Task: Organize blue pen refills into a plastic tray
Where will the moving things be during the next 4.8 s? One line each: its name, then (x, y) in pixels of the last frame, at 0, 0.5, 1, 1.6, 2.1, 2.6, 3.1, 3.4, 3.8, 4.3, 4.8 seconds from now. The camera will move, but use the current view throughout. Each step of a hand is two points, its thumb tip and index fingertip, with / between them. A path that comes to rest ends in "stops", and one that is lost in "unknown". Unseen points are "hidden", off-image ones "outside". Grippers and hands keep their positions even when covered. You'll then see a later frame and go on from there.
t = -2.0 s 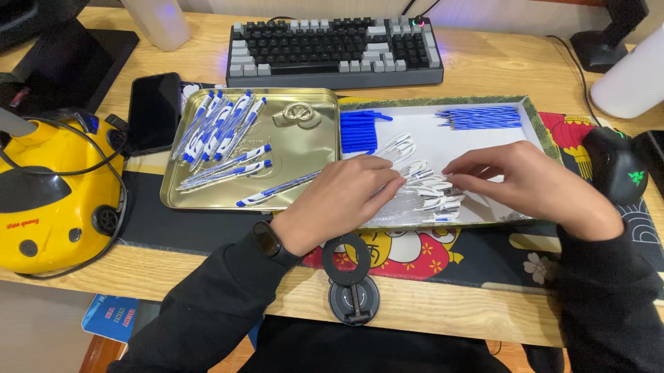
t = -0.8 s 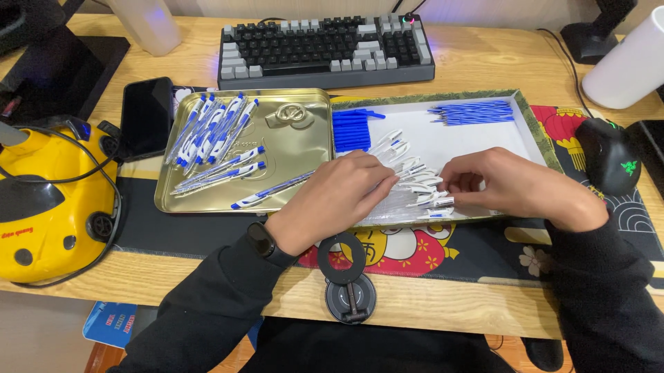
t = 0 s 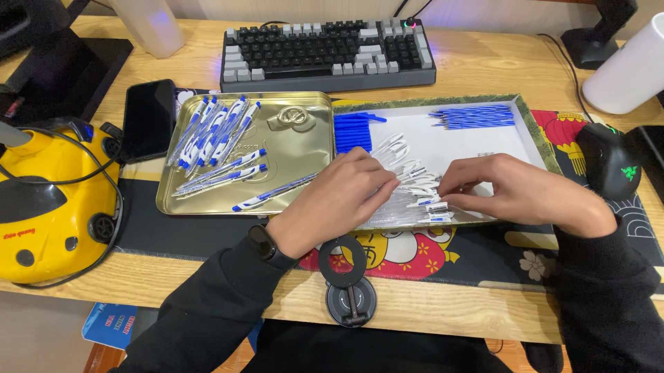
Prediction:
left hand: (398, 187)/(385, 194) (400, 187)/(386, 193) (398, 188)/(383, 195) (397, 187)/(383, 195) (397, 187)/(387, 191) (393, 171)/(395, 164) (357, 127)/(355, 143) (359, 129)/(354, 156) (381, 164)/(373, 175) (385, 171)/(372, 179) (393, 178)/(378, 169)
right hand: (446, 203)/(443, 206) (440, 197)/(439, 187) (443, 191)/(439, 187) (489, 185)/(492, 179) (429, 174)/(428, 187) (458, 166)/(451, 195) (456, 153)/(440, 165) (436, 167)/(421, 154) (445, 157)/(424, 156) (455, 144)/(439, 156) (397, 168)/(388, 132)

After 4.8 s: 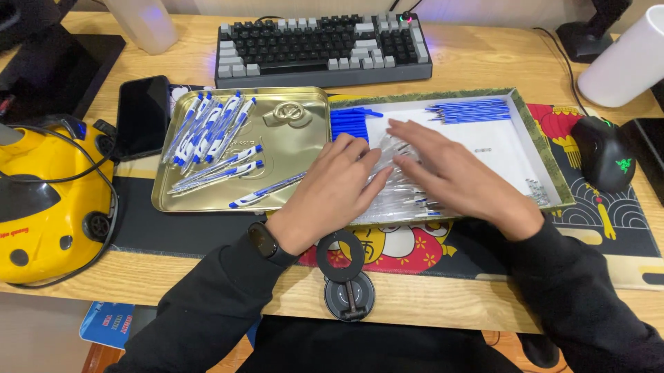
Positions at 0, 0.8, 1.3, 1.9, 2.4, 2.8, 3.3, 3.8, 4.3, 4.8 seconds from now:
blue plastic pen plunger: hidden hidden hidden hidden hidden hidden hidden (345, 188) (346, 189) (366, 160)
left hand: (390, 173)/(374, 163) (377, 168)/(376, 162) (376, 166)/(366, 176) (380, 159)/(357, 180) (358, 164)/(362, 164) (359, 167)/(367, 167) (352, 176)/(367, 173) (349, 180)/(366, 175) (351, 185)/(363, 179) (357, 164)/(361, 158)
right hand: (394, 162)/(384, 126) (386, 168)/(378, 152) (389, 172)/(382, 163) (384, 171)/(380, 166) (386, 171)/(379, 166) (387, 170)/(378, 166) (386, 173)/(378, 171) (387, 171)/(378, 173) (391, 168)/(383, 171) (389, 171)/(383, 170)

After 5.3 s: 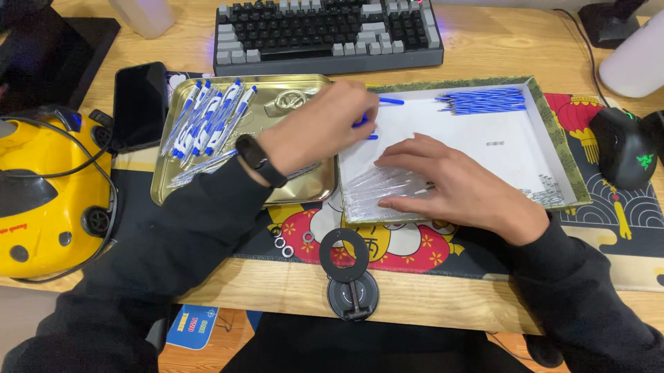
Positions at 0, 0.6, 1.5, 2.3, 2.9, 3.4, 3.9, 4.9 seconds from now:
clear pen with white clip: (299, 172) (303, 178) (397, 132) (396, 125) (395, 155) (386, 149) (384, 151) (408, 148)
left hand: (370, 127)/(368, 125) (320, 199)/(302, 176) (401, 134)/(399, 121) (384, 120)/(379, 118) (401, 154)/(417, 141) (388, 142)/(404, 130) (390, 147)/(403, 135) (392, 147)/(415, 130)
right hand: (384, 202)/(378, 167) (469, 110)/(445, 121) (424, 149)/(405, 134) (437, 131)/(432, 117) (436, 143)/(426, 98) (417, 167)/(401, 178) (416, 165)/(401, 177) (460, 122)/(442, 149)

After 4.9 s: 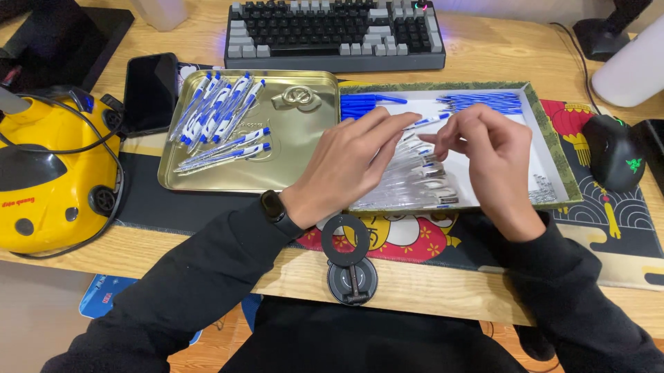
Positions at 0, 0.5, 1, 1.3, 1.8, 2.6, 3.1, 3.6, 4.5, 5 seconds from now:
clear pen with white clip: (415, 125) (421, 132) (412, 139) (412, 136) (398, 122) (398, 128) (399, 130) (398, 131) (384, 128) (387, 126)
blue plastic pen plunger: hidden hidden (437, 132) (438, 128) (452, 106) (361, 89) (365, 95) (355, 95) (371, 94) hidden
left hand: (397, 135)/(419, 119) (384, 141)/(434, 117) (403, 145)/(429, 125) (404, 144)/(424, 123) (384, 129)/(402, 118) (386, 135)/(406, 121) (386, 136)/(405, 122) (388, 134)/(404, 124) (386, 129)/(400, 127) (377, 122)/(397, 121)
right hand: (461, 115)/(444, 140) (449, 121)/(436, 146) (447, 117)/(442, 155) (451, 115)/(443, 146) (463, 108)/(456, 108) (358, 91)/(355, 89) (358, 99)/(357, 95) (357, 96)/(359, 95) (398, 142)/(389, 128) (406, 144)/(398, 130)

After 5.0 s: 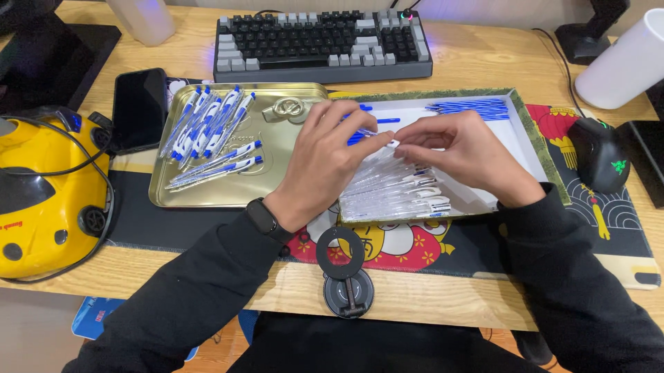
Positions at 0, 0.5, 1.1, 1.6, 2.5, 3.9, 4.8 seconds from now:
clear pen with white clip: (380, 139) (373, 134) hidden hidden hidden (400, 147) (398, 131)
thin blue ink refill: hidden (434, 117) (457, 126) (457, 133) (447, 124) hidden hidden
left hand: (369, 135)/(389, 134) (355, 146)/(405, 119) (362, 148)/(398, 122) (363, 148)/(397, 123) (379, 153)/(398, 127) (373, 144)/(395, 139) (384, 148)/(396, 125)
right hand: (399, 155)/(390, 142) (463, 110)/(457, 111) (495, 117)/(493, 115) (479, 134)/(484, 136) (459, 126)/(453, 131) (425, 157)/(419, 149) (490, 133)/(485, 139)

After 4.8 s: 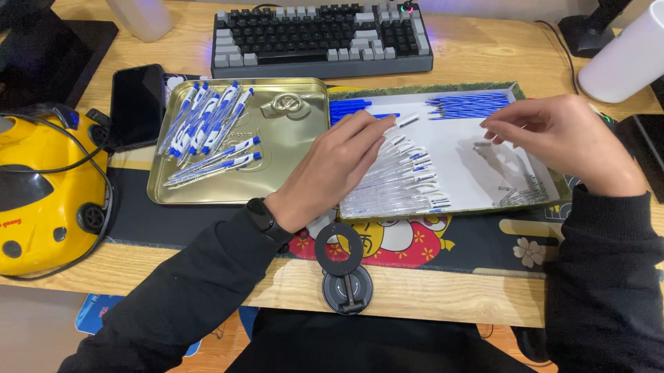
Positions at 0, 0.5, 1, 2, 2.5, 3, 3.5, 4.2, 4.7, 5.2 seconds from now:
clear pen with white clip: (396, 125) (406, 140) (414, 150) hidden hidden hidden hidden hidden hidden hidden
blue and white retractable pen: (214, 172) (214, 172) (214, 172) (214, 172) (214, 172) (214, 172) (214, 172) (214, 172) (220, 167) (227, 182)
left hand: (382, 142)/(394, 119) (386, 153)/(402, 134) (400, 159)/(411, 146) (392, 167)/(394, 163) (391, 166)/(399, 157) (388, 165)/(397, 154) (386, 155)/(391, 150) (307, 114)/(304, 107) (270, 155)/(275, 136) (273, 153)/(268, 136)
right hand: (490, 127)/(485, 133) (463, 165)/(458, 146) (496, 189)/(488, 198) (406, 139)/(391, 125) (403, 146)/(389, 126) (398, 156)/(388, 147) stops

